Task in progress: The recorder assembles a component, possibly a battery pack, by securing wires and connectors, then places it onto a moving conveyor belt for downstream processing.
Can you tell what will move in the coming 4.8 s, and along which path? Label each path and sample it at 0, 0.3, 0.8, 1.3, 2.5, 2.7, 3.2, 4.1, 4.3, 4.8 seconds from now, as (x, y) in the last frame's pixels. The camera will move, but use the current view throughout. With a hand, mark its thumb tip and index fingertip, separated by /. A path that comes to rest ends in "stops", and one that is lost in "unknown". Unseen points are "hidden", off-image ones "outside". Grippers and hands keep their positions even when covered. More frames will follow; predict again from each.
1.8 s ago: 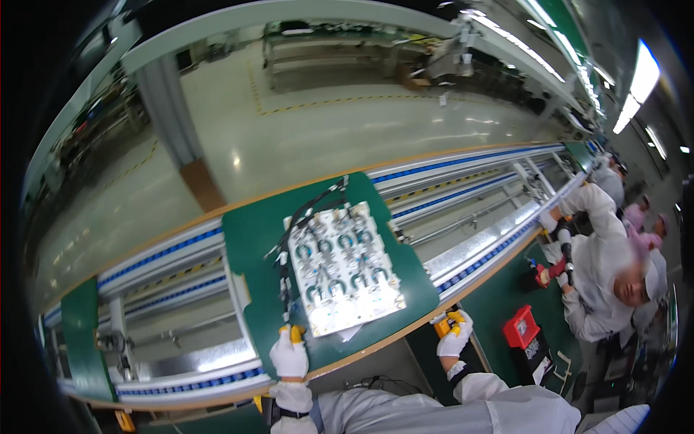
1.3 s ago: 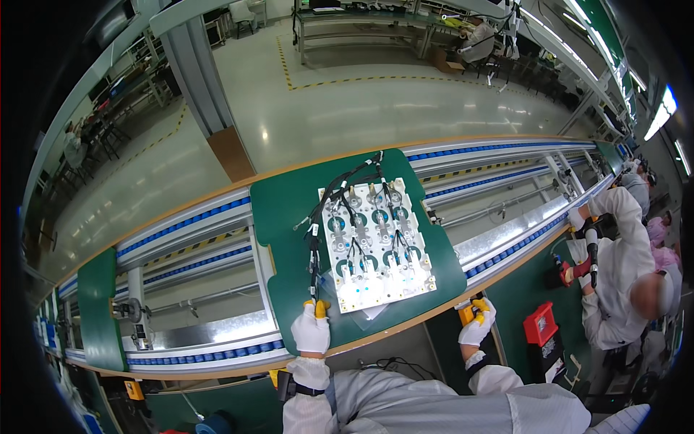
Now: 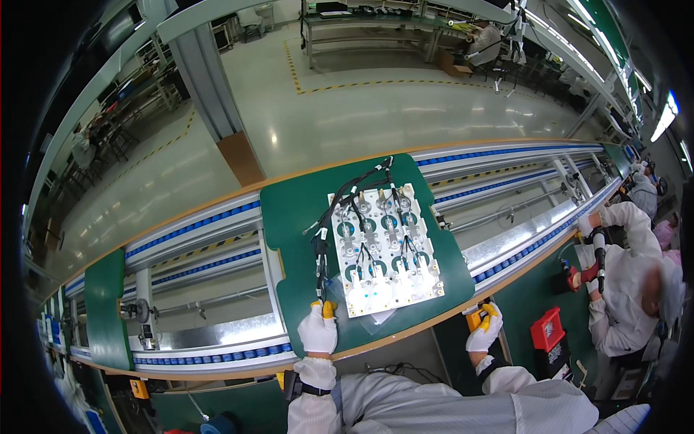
blue pneumatic rivet gun: (220, 425) (220, 425) (220, 425) (220, 425) (220, 425) (220, 425) (220, 425) (220, 345) (218, 340) (203, 343)
left hand: (328, 312)/(324, 308) (329, 311)/(326, 308) (329, 312)/(325, 307) (331, 307)/(326, 306) (347, 367)/(343, 359) (328, 389)/(325, 381) (270, 428)/(263, 424) (233, 431)/outside (232, 431)/outside outside
right hand: (491, 318)/(491, 305) (494, 317)/(492, 303) (495, 317)/(497, 306) (491, 317)/(489, 304) (466, 316)/(462, 311) (463, 317)/(460, 311) (452, 310)/(458, 308) (181, 365)/(178, 346) (179, 366)/(176, 344) (189, 383)/(188, 367)

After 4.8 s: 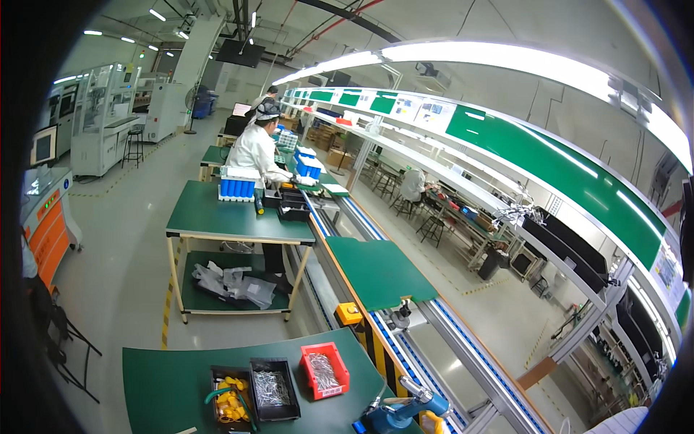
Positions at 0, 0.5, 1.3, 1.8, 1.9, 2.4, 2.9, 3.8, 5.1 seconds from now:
blue pneumatic rivet gun: (407, 408) (405, 404) (389, 425) (377, 424) (379, 423) (406, 413) (384, 428) outside outside
left hand: outside (369, 425)/(364, 415) (347, 421)/(352, 412) (343, 413)/(348, 407) (342, 417)/(343, 409) (351, 417)/(352, 404) (335, 413)/(334, 399) (337, 403)/(351, 401) (344, 408)/(350, 403)
right hand: (432, 423)/(430, 414) (399, 400)/(389, 381) (354, 426)/(355, 412) (353, 425)/(354, 415) (354, 424)/(354, 414) (379, 423)/(373, 412) (369, 427)/(363, 420) outside/(351, 432) (358, 429)/(355, 424)

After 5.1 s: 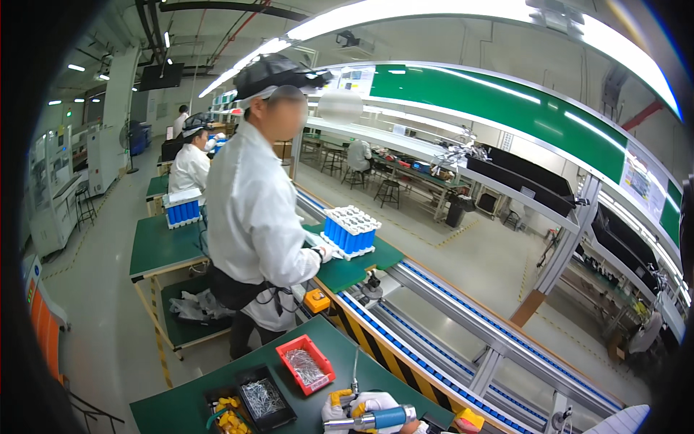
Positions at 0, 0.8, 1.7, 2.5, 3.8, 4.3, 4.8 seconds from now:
blue pneumatic rivet gun: (377, 420) (377, 413) (389, 381) (393, 381) (391, 380) (383, 372) (376, 363)
left hand: (343, 399)/(348, 391) (312, 390)/(327, 389) (332, 394)/(342, 386) (348, 398)/(353, 394) (341, 398)/(351, 398) (336, 391)/(347, 390) (329, 382)/(340, 383)
right hand: (358, 418)/(354, 413) (355, 420)/(357, 402) (370, 380)/(377, 379) (370, 382)/(379, 378) (368, 380)/(378, 378) (361, 372)/(371, 371) (353, 363)/(363, 362)

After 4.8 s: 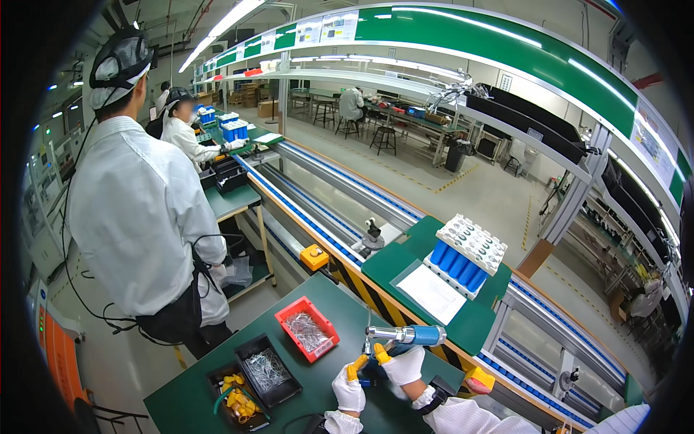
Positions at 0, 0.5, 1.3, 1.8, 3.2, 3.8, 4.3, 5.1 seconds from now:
small blue stamp: (368, 383) (368, 383) hidden hidden hidden hidden hidden (346, 366)
blue pneumatic rivet gun: (401, 342) (394, 334) (380, 322) (374, 313) (361, 300) (363, 302) (368, 307) (364, 298)
left hand: (351, 365)/(361, 362) (346, 358)/(356, 355) (343, 352)/(344, 343) (344, 349)/(340, 336) (340, 338)/(333, 324) (337, 337)/(331, 324) (352, 346)/(340, 332) (416, 417)/(416, 413)
right hand: (376, 344)/(387, 342) (369, 336)/(380, 334) (354, 325)/(368, 321) (354, 317)/(362, 314) (343, 303)/(352, 304) (342, 307)/(352, 305) (350, 321)/(366, 310) (332, 356)/(336, 347)

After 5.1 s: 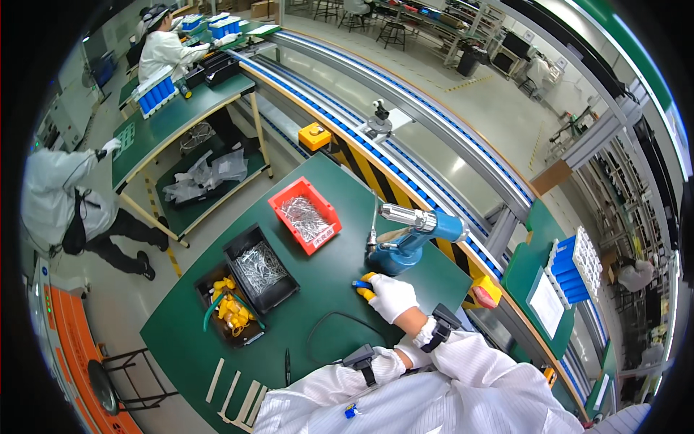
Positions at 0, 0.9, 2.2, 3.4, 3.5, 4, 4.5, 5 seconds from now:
small blue stamp: (361, 285) (536, 313) (539, 308) (536, 302) (536, 301) hidden hidden hidden
blue-cell battery pack without wires: (574, 268) (574, 268) (574, 268) (574, 268) (574, 268) (574, 268) (567, 258) (548, 255)
left hand: (439, 352)/(437, 345) (420, 307)/(427, 303) (414, 300)/(418, 296) (417, 300)/(421, 294) (417, 299)/(421, 294) (391, 289)/(387, 278) (473, 287)/(471, 276) (551, 225)/(543, 219)
right hand: (361, 293)/(363, 280) (527, 310)/(536, 307) (536, 303)/(538, 308) (532, 302)/(536, 301) (532, 301)/(536, 300) (430, 288)/(426, 278) (599, 270)/(600, 273) (578, 270)/(570, 272)

